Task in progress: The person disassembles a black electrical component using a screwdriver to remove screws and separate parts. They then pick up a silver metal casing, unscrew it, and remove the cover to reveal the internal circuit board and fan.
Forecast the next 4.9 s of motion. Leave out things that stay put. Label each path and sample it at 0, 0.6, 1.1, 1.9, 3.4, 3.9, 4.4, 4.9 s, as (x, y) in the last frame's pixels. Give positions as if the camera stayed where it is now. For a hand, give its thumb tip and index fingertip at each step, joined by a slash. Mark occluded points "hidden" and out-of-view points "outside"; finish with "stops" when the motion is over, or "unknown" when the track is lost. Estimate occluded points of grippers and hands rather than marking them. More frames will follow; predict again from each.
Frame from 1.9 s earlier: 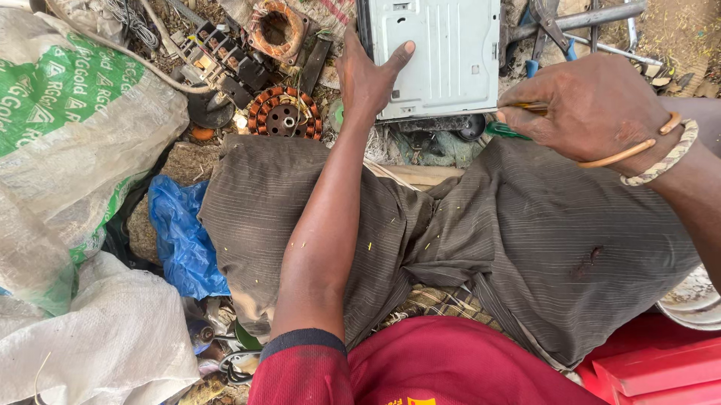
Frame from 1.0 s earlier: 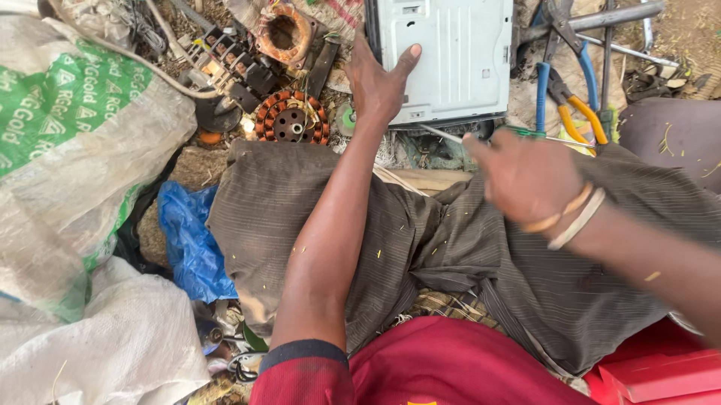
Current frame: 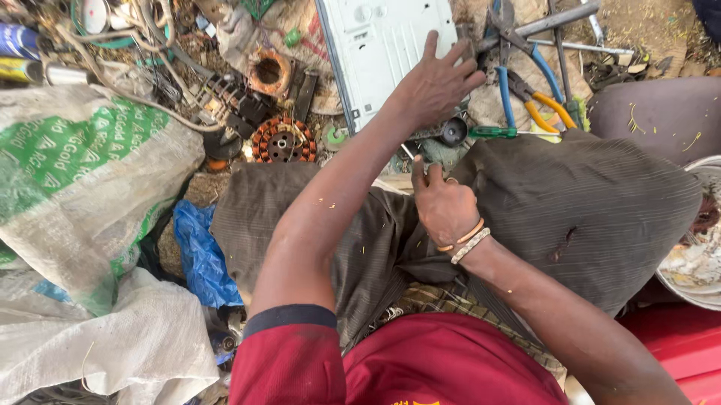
silver DVD player chassis with circuit boards: (389, 56) (345, 46) (294, 63) (284, 62) (274, 56) (280, 48) (386, 64) (402, 65)
orange-handled screwdriver: (412, 158) (388, 159) (470, 105) (484, 62) stops
left hand: (457, 97)/(473, 73) (378, 122)/(386, 107) (317, 134)/(311, 83) (300, 125)/(237, 85) (287, 120)/(225, 84) (274, 116)/(225, 81) (377, 128)/(347, 102) (308, 47)/(290, 31)
right hand: (427, 191)/(421, 156) (411, 189)/(404, 155) (480, 150)/(483, 116) (438, 111)/(453, 92) (406, 184)/(402, 167) (432, 113)/(438, 95) (450, 77)/(450, 82) (548, 22)/(559, 17)

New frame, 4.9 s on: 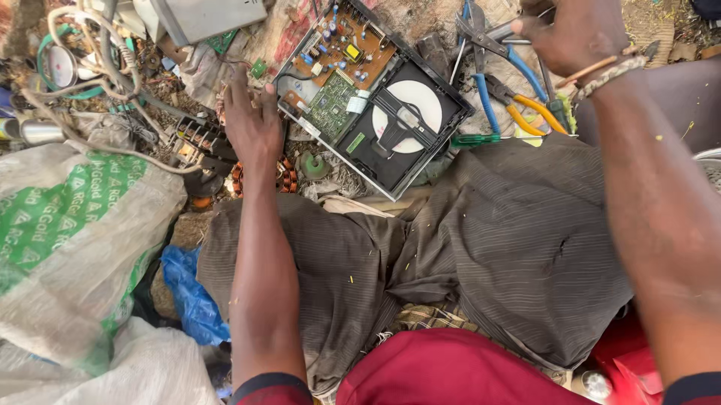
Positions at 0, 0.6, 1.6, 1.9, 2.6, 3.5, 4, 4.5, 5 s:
silver DVD player chassis with circuit boards: (370, 96) (370, 95) (392, 98) (386, 91) (387, 102) (400, 106) (404, 96) (397, 112) (399, 111)
green-handled screwdriver: (489, 138) (477, 140) (356, 114) (330, 96) (379, 50) (407, 85) (415, 109) (417, 94) (412, 92)
left hand: (272, 91)/(252, 77) (289, 99)/(274, 99) (322, 144)/(296, 130) (319, 143)/(303, 153) (303, 99)/(302, 104) (332, 119)/(316, 101) (340, 135)/(316, 90) (328, 153)/(310, 120) (333, 148)/(311, 119)
right hand: (513, 37)/(524, 30) (488, 141)/(496, 117) (339, 134)/(356, 121) (303, 122)/(309, 103) (341, 54)/(348, 69) (413, 42)/(405, 72) (423, 71)/(413, 99) (447, 48)/(422, 85) (430, 49)/(413, 82)

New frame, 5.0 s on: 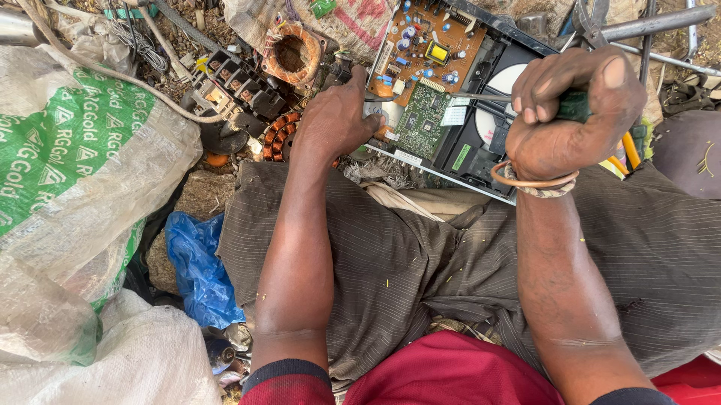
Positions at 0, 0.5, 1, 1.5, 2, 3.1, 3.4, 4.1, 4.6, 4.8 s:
silver DVD player chassis with circuit boards: (464, 97) (463, 97) (461, 98) (461, 98) (460, 98) (468, 95) (461, 99) (457, 93) (448, 95) (445, 93)
green-handled screwdriver: (532, 102) (536, 94) (540, 94) (532, 97) (517, 96) (508, 122) (508, 110) (521, 77) (514, 74) (518, 69)
left hand: (378, 121)/(357, 76) (377, 119)/(357, 77) (377, 120)/(356, 72) (376, 120)/(358, 75) (376, 119)/(356, 71) (355, 106)/(367, 65) (361, 109)/(359, 69) (369, 110)/(354, 69) (364, 128)/(362, 97) (373, 113)/(373, 110)
right hand: (622, 77)/(555, 99) (641, 68)/(566, 89) (650, 73)/(574, 85) (642, 70)/(566, 91) (619, 63)/(555, 82) (531, 138)/(521, 126) (516, 139)/(515, 115) (460, 93)/(491, 54) (455, 86)/(492, 41) (461, 85)/(493, 37)

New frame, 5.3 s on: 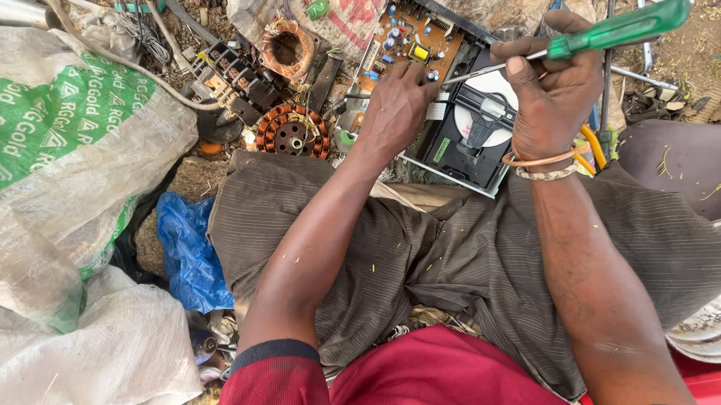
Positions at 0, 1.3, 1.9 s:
green-handled screwdriver: (575, 45) (595, 42) (591, 45)
left hand: (418, 95)/(432, 87) (418, 93)/(423, 89) (414, 91)/(417, 94)
right hand: (508, 58)/(553, 17) (545, 39)/(583, 15) (536, 45)/(576, 16)

